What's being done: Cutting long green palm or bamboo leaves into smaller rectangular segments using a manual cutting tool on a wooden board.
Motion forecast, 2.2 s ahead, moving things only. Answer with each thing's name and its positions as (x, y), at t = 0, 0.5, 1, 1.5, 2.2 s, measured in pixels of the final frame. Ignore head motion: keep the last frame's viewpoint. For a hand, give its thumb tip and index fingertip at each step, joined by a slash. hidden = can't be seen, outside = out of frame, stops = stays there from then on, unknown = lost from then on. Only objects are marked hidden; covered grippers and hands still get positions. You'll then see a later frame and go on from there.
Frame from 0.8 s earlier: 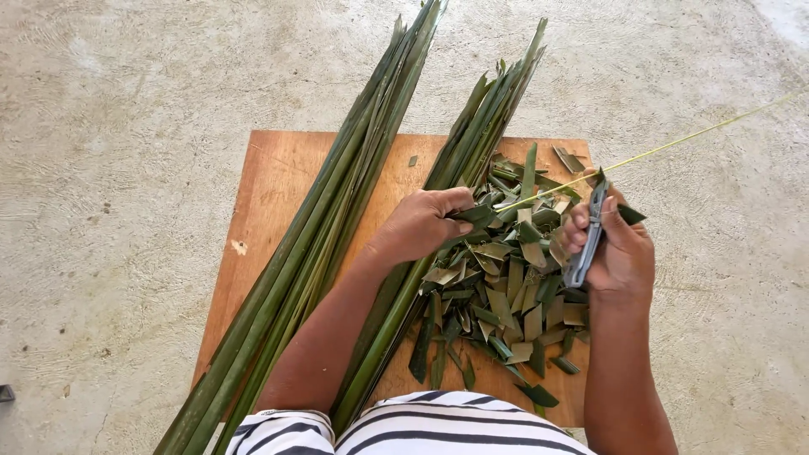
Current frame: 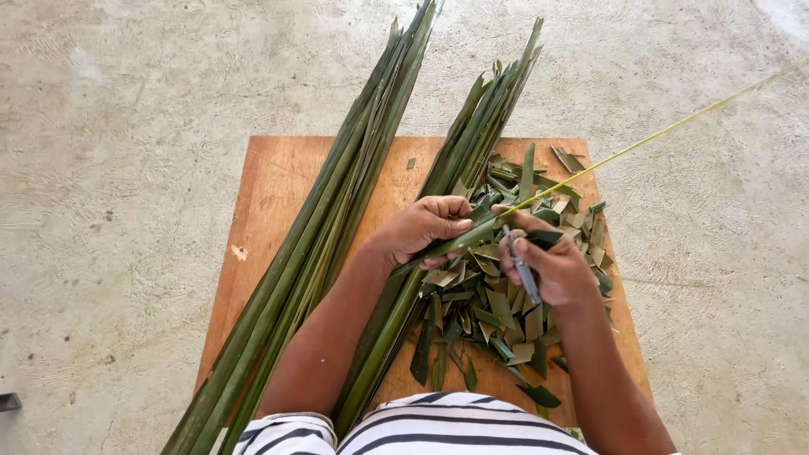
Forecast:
grey utility knife: (522, 267) (619, 229) (509, 260) (514, 263) (555, 239)
green palm leaf with long bare midrib: (487, 224) (451, 199) (491, 197) (498, 201) (502, 214)
small dark green leaf piece: (544, 238) (669, 214) (539, 232) (537, 237) (584, 222)
left hand: (469, 223)/(470, 227) (434, 218)/(435, 210) (478, 216)/(479, 194) (483, 217)/(487, 206) (489, 226)/(480, 224)
right hand: (526, 242)/(505, 211) (664, 187)/(637, 172) (519, 228)/(503, 219) (508, 232)/(508, 207) (554, 209)/(560, 195)

